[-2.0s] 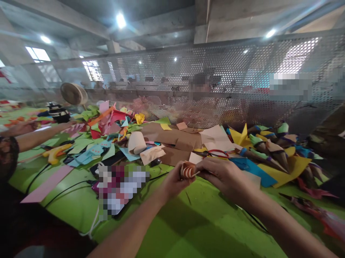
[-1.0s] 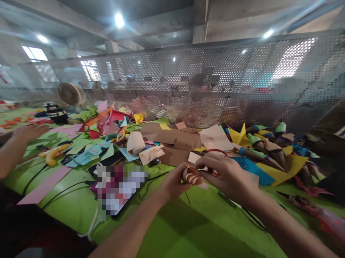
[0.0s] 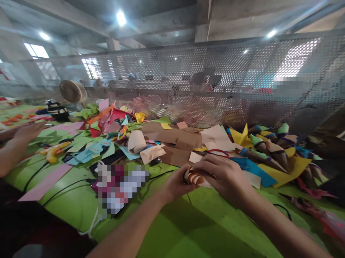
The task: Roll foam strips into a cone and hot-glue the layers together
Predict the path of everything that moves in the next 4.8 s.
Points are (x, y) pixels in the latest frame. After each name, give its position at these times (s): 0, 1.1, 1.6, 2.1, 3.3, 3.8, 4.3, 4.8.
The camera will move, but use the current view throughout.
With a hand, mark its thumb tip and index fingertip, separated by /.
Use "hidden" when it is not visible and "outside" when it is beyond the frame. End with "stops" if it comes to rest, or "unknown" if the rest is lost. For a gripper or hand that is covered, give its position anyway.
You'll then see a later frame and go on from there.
pink hot glue gun: (326, 217) (326, 217) (326, 217) (326, 217) (326, 217) outside (308, 188) (231, 186)
left hand: (200, 186)/(195, 177) (197, 188)/(194, 180) (195, 190)/(195, 181) (196, 188)/(195, 180) (199, 190)/(198, 180) (198, 192)/(197, 181) (195, 189)/(192, 180) (199, 190)/(191, 184)
right hand: (198, 170)/(194, 170) (198, 172)/(195, 175) (196, 174)/(197, 178) (202, 171)/(192, 170) outside (329, 232)/outside (290, 203)/(262, 194) (222, 198)/(213, 189)

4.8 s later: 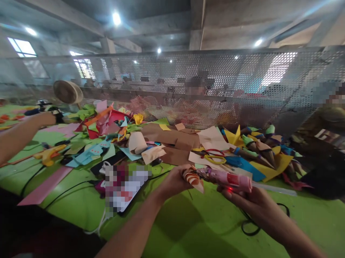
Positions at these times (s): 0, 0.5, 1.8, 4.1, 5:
tan and brown striped foam cone: (193, 178) (194, 181) (194, 184) (195, 184) (197, 186)
pink hot glue gun: (229, 180) (226, 183) (225, 189) (229, 199) hidden
left hand: (200, 186)/(192, 181) (201, 187)/(192, 183) (202, 194)/(197, 186) (201, 192)/(193, 184) (201, 195)/(195, 186)
right hand: (221, 190)/(213, 184) (219, 192)/(214, 188) (218, 193)/(225, 198) (221, 183)/(219, 184) (200, 177)/(201, 182)

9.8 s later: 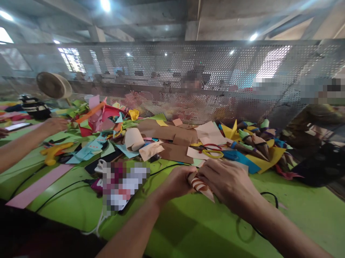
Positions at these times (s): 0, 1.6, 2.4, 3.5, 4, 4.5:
tan and brown striped foam cone: (201, 185) (201, 185) (202, 187) (202, 188) (202, 187) (199, 177)
right hand: (201, 174)/(204, 179) (201, 172)/(202, 177) (200, 174)/(199, 177) (196, 175)/(197, 179) (197, 175)/(196, 176) (205, 166)/(200, 168)

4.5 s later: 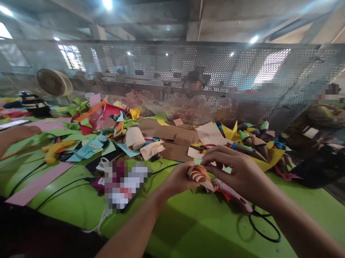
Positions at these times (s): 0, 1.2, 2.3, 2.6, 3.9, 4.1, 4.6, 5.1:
tan and brown striped foam cone: (201, 176) (200, 169) (204, 171) (208, 184) (212, 185) stops
left hand: (201, 185)/(197, 177) (204, 177)/(201, 168) (197, 179)/(198, 171) (198, 188)/(199, 183) (212, 186)/(205, 180) (209, 180)/(205, 181) (206, 174)/(207, 178) (207, 179)/(208, 180)
right hand: (207, 165)/(203, 167) (209, 163)/(204, 158) (213, 163)/(212, 162) (207, 174)/(209, 173) (208, 174)/(211, 177) (207, 175)/(209, 177) (207, 171)/(207, 174) (207, 171)/(209, 176)

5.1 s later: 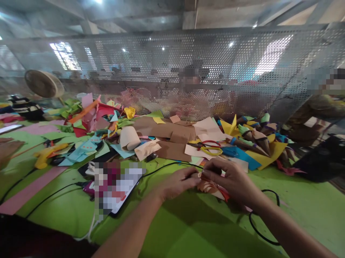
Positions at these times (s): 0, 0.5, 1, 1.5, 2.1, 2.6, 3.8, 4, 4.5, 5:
left hand: (203, 180)/(205, 179) (200, 177)/(200, 180) (198, 174)/(198, 179) (197, 172)/(199, 177) (198, 173)/(199, 180) (198, 174)/(201, 177) (195, 178)/(201, 177) (196, 178)/(200, 175) (196, 175)/(200, 174) (200, 175)/(200, 172)
right hand: (203, 171)/(205, 175) (204, 170)/(206, 176) (204, 171)/(203, 172) (203, 171)/(202, 170) (202, 172)/(204, 174) (203, 169)/(203, 171) (207, 175)/(206, 176) (208, 174)/(206, 175) (212, 172)/(210, 175) (214, 171)/(212, 176)

